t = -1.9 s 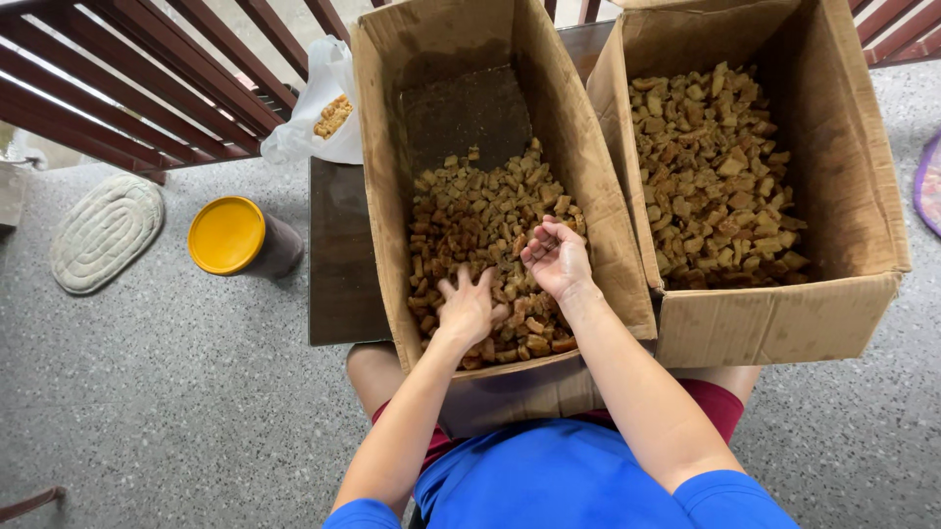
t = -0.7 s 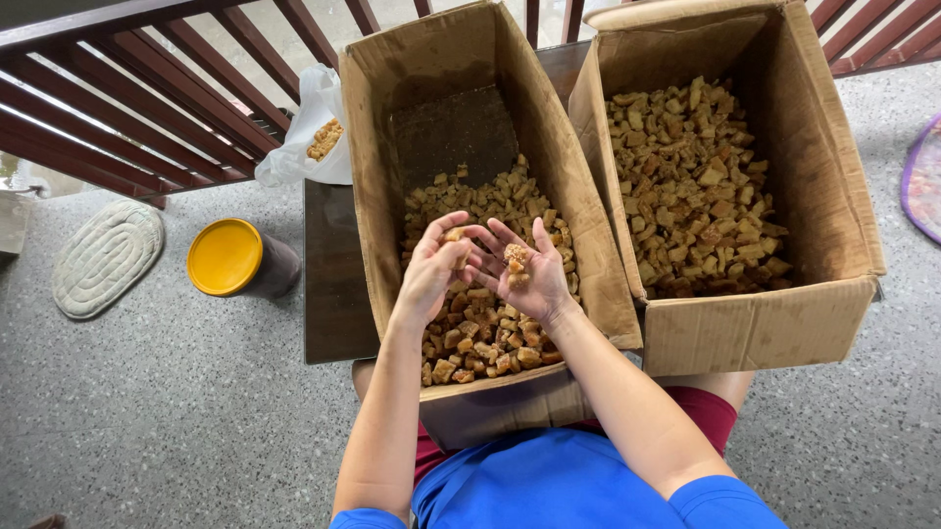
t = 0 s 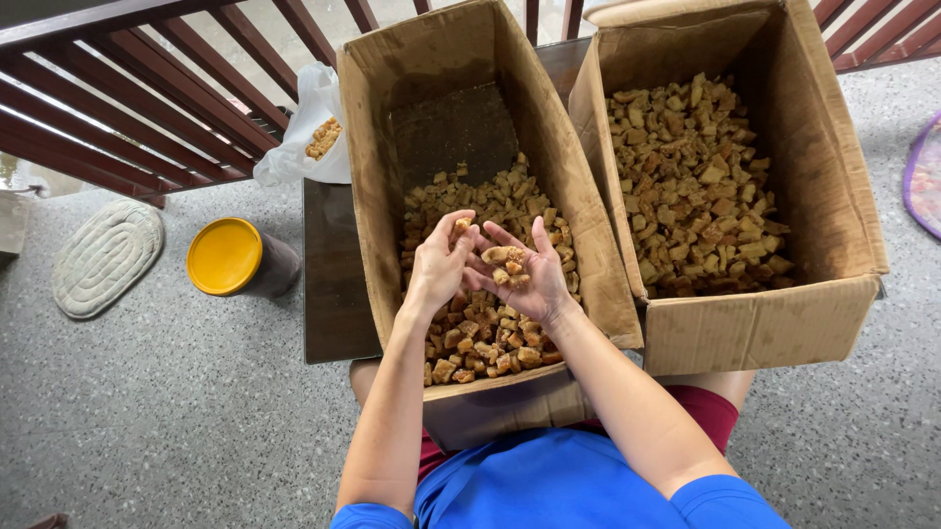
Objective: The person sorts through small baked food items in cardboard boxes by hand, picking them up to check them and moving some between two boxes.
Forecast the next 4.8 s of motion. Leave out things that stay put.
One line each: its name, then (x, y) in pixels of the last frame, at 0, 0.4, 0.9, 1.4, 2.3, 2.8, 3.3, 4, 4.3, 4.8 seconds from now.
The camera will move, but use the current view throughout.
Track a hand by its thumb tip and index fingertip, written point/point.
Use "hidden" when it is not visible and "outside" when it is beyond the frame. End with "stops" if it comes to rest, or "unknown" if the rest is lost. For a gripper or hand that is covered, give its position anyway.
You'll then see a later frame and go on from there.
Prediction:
handful of baked bread cubes: (506, 264) (511, 263) (514, 258) (547, 249) (521, 259) (513, 254) (516, 254) (535, 241) stops
left hand: (473, 230)/(471, 213) (489, 255)/(495, 222) (466, 252)/(471, 230) (544, 342)/(550, 313) (508, 216)/(515, 215) (481, 218)/(493, 205) (485, 212)/(485, 205) (471, 240)/(465, 220) (523, 293)/(505, 250) (464, 351)/(461, 313)
right hand: (544, 219)/(488, 225) (544, 220)/(493, 224) (545, 219)/(511, 224) (568, 216)/(554, 214) (547, 218)/(506, 219) (535, 229)/(498, 217) (534, 226)/(503, 219) (570, 210)/(535, 201) (576, 214)/(537, 202) (571, 216)/(534, 210)

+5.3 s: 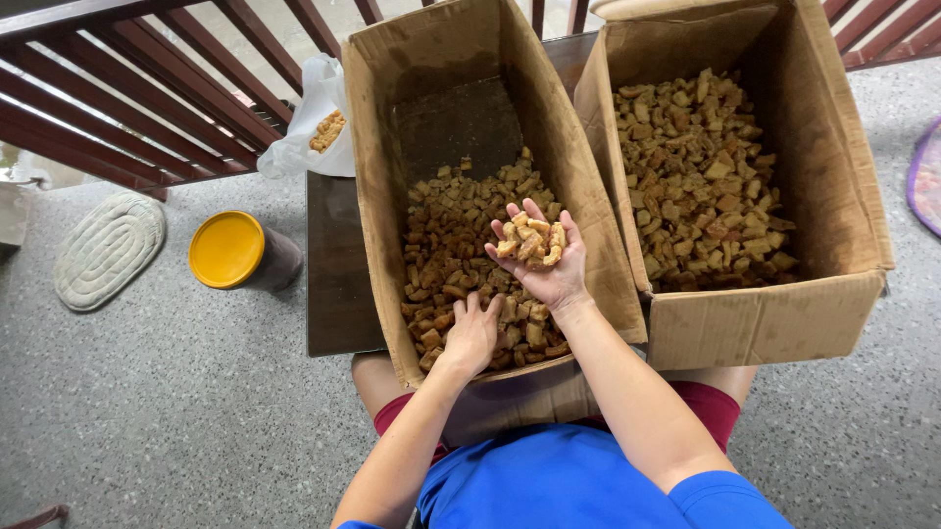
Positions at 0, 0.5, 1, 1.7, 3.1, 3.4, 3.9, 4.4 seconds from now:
handful of baked bread cubes: (531, 241) (535, 242) (531, 245) (526, 241) (670, 100) hidden hidden hidden
left hand: (493, 337)/(499, 294) (483, 290)/(489, 264) (525, 243)/(543, 210) (488, 202)/(497, 188) (647, 59)/(642, 60) (498, 132)/(496, 128) (571, 276)/(551, 234) (488, 315)/(490, 281)
right hand: (564, 212)/(528, 201) (559, 220)/(529, 204) (557, 214)/(521, 212) (551, 218)/(522, 208) (704, 78)/(675, 86) (710, 89)/(705, 86) (584, 192)/(586, 182) (533, 230)/(529, 223)

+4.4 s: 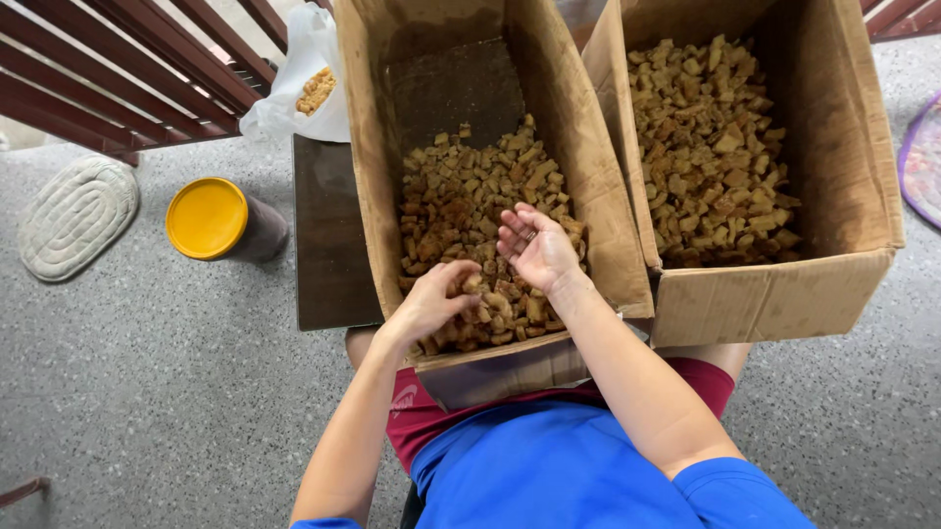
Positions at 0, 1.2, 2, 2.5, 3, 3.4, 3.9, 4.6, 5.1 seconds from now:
handful of baked bread cubes: (472, 284) (518, 242) (509, 244) (520, 241) (512, 245) (510, 246) (509, 248) (529, 228) (520, 234)
left hand: (479, 300)/(482, 265) (516, 249)/(521, 205) (455, 263)/(441, 233) (477, 283)/(475, 261) (493, 226)/(499, 206) (483, 211)/(490, 207) (481, 230)/(491, 184) (478, 276)/(474, 259) (470, 300)/(469, 277)
right hand: (525, 212)/(521, 205) (528, 205)/(486, 208) (532, 204)/(491, 205) (549, 210)/(513, 203) (540, 212)/(499, 208) (539, 211)/(500, 212) (536, 208)/(494, 208) (563, 205)/(530, 189) (553, 208)/(521, 194)

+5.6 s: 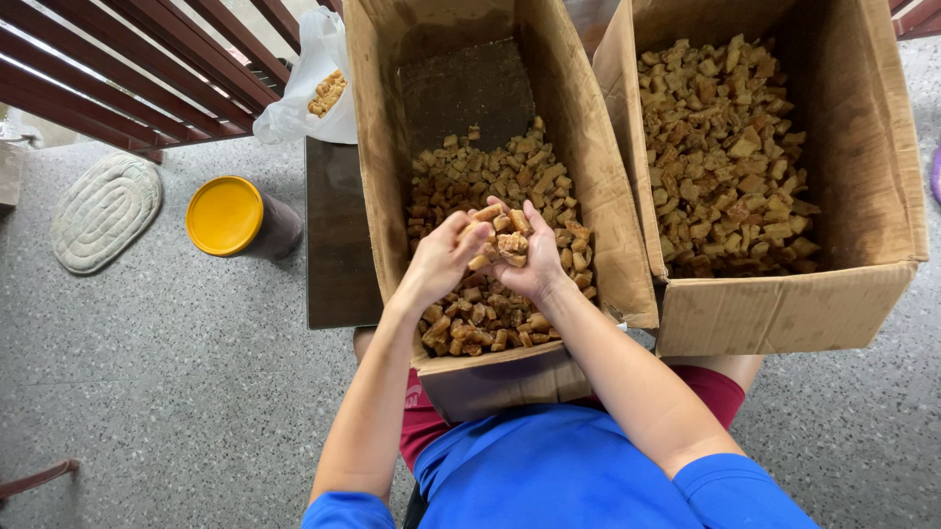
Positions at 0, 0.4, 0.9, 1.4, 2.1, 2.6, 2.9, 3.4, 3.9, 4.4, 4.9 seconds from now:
handful of baked bread cubes: (503, 238) (503, 239) (499, 240) (516, 232) (717, 227) hidden hidden hidden hidden hidden hidden
left hand: (483, 228)/(477, 244) (482, 230)/(493, 203) (469, 224)/(483, 198) (510, 212)/(499, 205) (728, 175)/(718, 177) (589, 160)/(590, 150) (519, 248)/(500, 219) (541, 316)/(522, 260) (516, 311)/(524, 274) (479, 235)/(485, 210) (459, 199)/(467, 191)
right hand: (529, 202)/(488, 198) (530, 202)/(493, 206) (535, 203)/(490, 199) (539, 207)/(506, 201) (751, 178)/(725, 173) (769, 172)/(761, 165) (623, 164)/(623, 162) (554, 190)/(553, 189) (550, 200)/(549, 201) (528, 198)/(494, 202) (531, 188)/(482, 200)

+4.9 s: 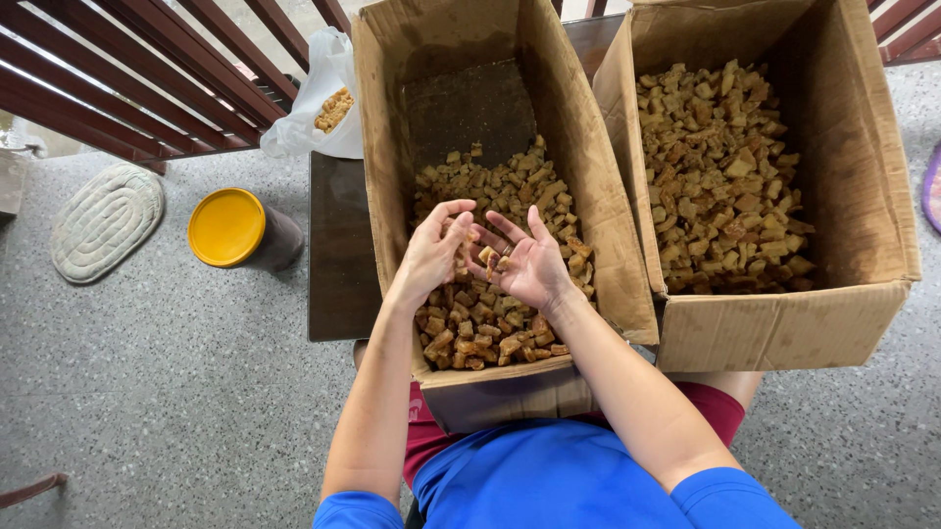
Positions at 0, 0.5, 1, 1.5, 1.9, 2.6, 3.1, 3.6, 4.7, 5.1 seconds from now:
handful of baked bread cubes: (490, 262) (495, 263) (492, 267) (530, 240) (541, 240) (511, 243) (523, 246) (513, 249) (518, 243) (520, 243)
left hand: (466, 215)/(474, 206) (480, 199)/(495, 197) (489, 204)/(499, 203) (456, 236)/(443, 218) (476, 274)/(455, 253) (475, 244)/(479, 235) (525, 233)/(531, 221) (482, 199)/(488, 197) (486, 217)/(493, 203) (513, 214)/(516, 210)
right hand: (536, 204)/(488, 215) (532, 209)/(483, 223) (527, 210)/(476, 225) (556, 204)/(531, 207) (558, 206)/(544, 206) (547, 211)/(507, 206) (553, 213)/(507, 217) (551, 213)/(502, 213) (537, 215)/(509, 202) (537, 220)/(506, 210)

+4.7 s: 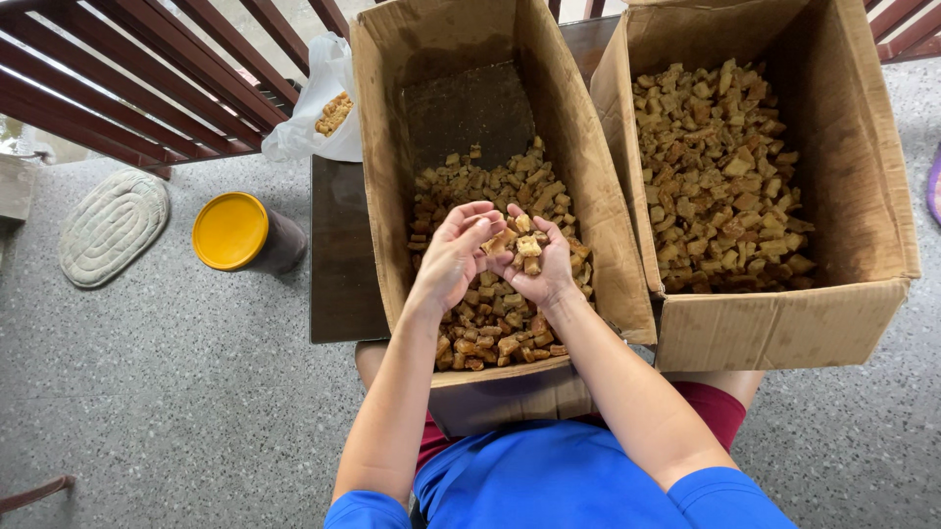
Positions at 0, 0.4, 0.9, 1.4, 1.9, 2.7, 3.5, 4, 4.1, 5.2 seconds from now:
handful of baked bread cubes: (518, 244) (520, 244) (538, 232) (525, 239) (527, 243) (523, 239) (524, 239) (519, 240) (518, 240) (528, 237)
left hand: (485, 218)/(491, 204) (511, 214)/(514, 210) (490, 258)/(477, 234) (467, 301)/(468, 280) (525, 243)/(522, 211) (465, 280)/(479, 250) (543, 242)/(541, 220) (503, 207)/(507, 204) (494, 204)/(499, 206) (497, 229)/(499, 212)
right hand: (536, 215)/(508, 202) (536, 221)/(505, 211) (560, 212)/(545, 204) (551, 216)/(532, 204) (538, 217)/(511, 204) (547, 214)/(521, 201) (539, 218)/(514, 209) (534, 217)/(506, 209) (534, 215)/(509, 208) (546, 220)/(520, 205)

